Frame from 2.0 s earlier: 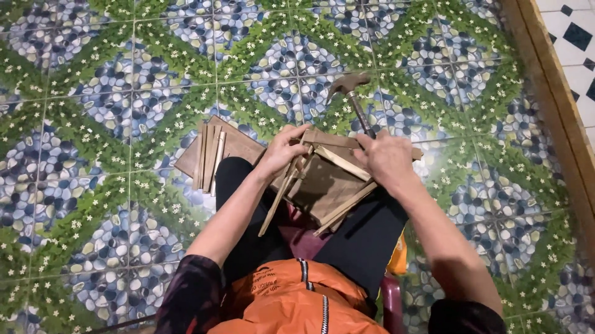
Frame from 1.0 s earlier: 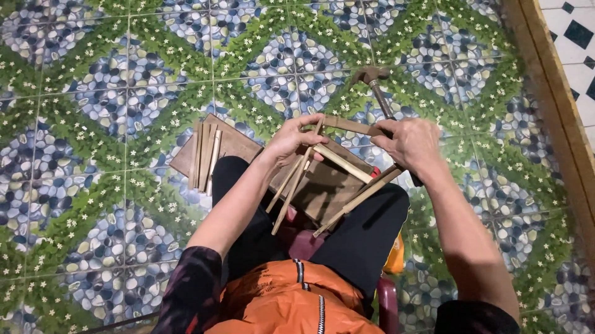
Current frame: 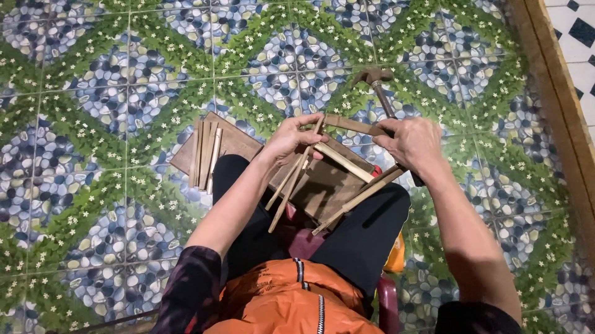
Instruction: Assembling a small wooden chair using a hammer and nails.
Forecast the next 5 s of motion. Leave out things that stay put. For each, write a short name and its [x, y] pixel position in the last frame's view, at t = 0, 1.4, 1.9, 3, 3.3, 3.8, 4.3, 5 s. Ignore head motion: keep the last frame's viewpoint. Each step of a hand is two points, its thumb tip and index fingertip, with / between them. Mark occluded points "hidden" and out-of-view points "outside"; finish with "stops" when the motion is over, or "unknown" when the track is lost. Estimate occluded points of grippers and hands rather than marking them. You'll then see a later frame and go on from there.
claw hammer: [390, 113] [385, 115] [373, 118] [374, 121] [377, 131] [358, 158] [355, 116] [371, 107]
left hand: [321, 136]/[321, 115] [319, 135]/[319, 116] [315, 136]/[308, 115] [323, 133]/[316, 108] [319, 128]/[314, 107] [315, 129]/[313, 106] [316, 133]/[313, 108] [326, 138]/[326, 107]
right hand: [384, 139]/[385, 132] [378, 143]/[378, 134] [367, 143]/[365, 134] [365, 142]/[367, 128] [377, 153]/[377, 122] [357, 178]/[353, 151] [346, 147]/[347, 137] [358, 129]/[365, 122]

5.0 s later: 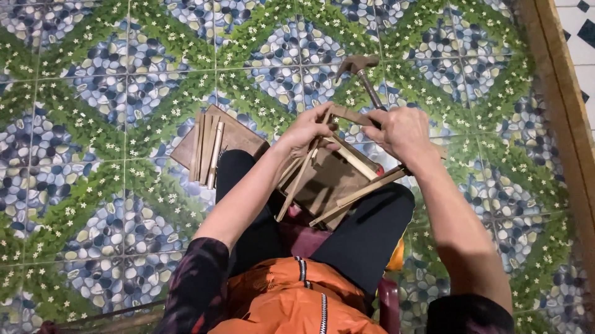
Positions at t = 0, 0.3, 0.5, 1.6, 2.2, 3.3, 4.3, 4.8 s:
claw hammer: [378, 105] [379, 104] [376, 107] [355, 156] [355, 156] [453, 176] [396, 162] [397, 150]
small wooden chair frame: [342, 162] [343, 162] [340, 163] [337, 165] [337, 166] [337, 165] [317, 163] [319, 170]
left hand: [332, 135]/[332, 104] [330, 131]/[335, 104] [324, 133]/[331, 108] [320, 137]/[327, 113] [317, 139]/[322, 114] [309, 128]/[310, 107] [283, 123]/[283, 104] [277, 124]/[280, 109]
right hand: [364, 127]/[372, 120] [370, 125]/[373, 119] [366, 130]/[367, 113] [355, 177]/[351, 150] [353, 175]/[349, 147] [417, 190]/[439, 179] [376, 176]/[389, 163] [375, 168]/[387, 150]

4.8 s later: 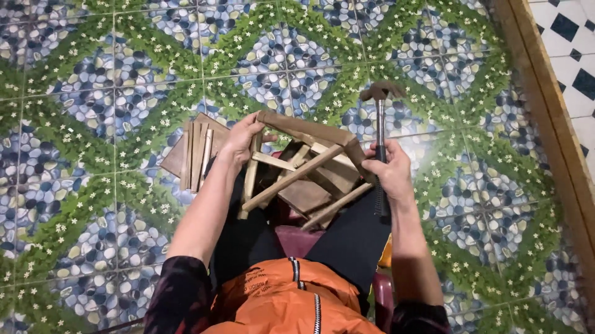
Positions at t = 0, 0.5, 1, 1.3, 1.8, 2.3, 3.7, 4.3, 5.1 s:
claw hammer: [381, 144] [342, 107] [341, 105] [376, 121] [398, 191] [390, 195] [389, 187] stops
small wooden chair frame: [308, 169] [324, 172] [326, 173] [321, 171] [324, 169] [327, 168] [334, 161] [333, 161] [334, 155]
left hand: [264, 127]/[266, 112] [285, 146]/[284, 137] [289, 149]/[287, 151] [284, 158]/[280, 160] [265, 176]/[266, 170] [278, 206]/[269, 192] [314, 208]/[330, 193] [328, 214]/[334, 177] [333, 201]/[331, 162]
right hand: [361, 163]/[372, 145] [337, 138]/[340, 122] [336, 133]/[338, 122] [361, 148]/[365, 123] [372, 212]/[385, 204] [368, 205]/[380, 198] [369, 197]/[378, 191] [365, 196]/[374, 191] [364, 193]/[374, 189]

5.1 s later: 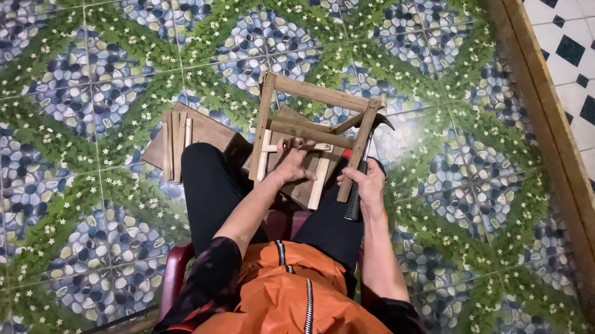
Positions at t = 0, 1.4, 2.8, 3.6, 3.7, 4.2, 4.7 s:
claw hammer: [364, 160] [354, 166] [352, 166] [390, 176] [377, 186] [332, 188] [333, 186]
left hand: [317, 182]/[313, 143] [319, 177]/[300, 152] [318, 156]/[303, 150] [317, 166]/[311, 142] [317, 167]/[310, 142] [318, 167]/[308, 143] [318, 168]/[307, 146]
right hand: [343, 170]/[353, 165] [336, 176]/[344, 171] [335, 175]/[341, 169] [364, 189]/[377, 182] [356, 201]/[366, 192] [322, 201]/[328, 193] [326, 195]/[329, 187]

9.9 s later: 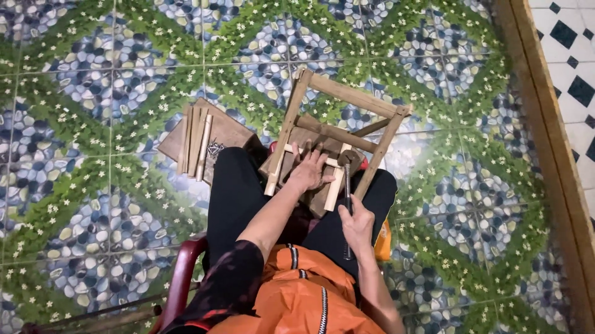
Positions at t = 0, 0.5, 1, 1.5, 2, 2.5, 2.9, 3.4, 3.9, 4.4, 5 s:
left hand: [336, 178]/[325, 154] [336, 178]/[325, 157] [338, 180]/[337, 158] [335, 182]/[331, 157] stops

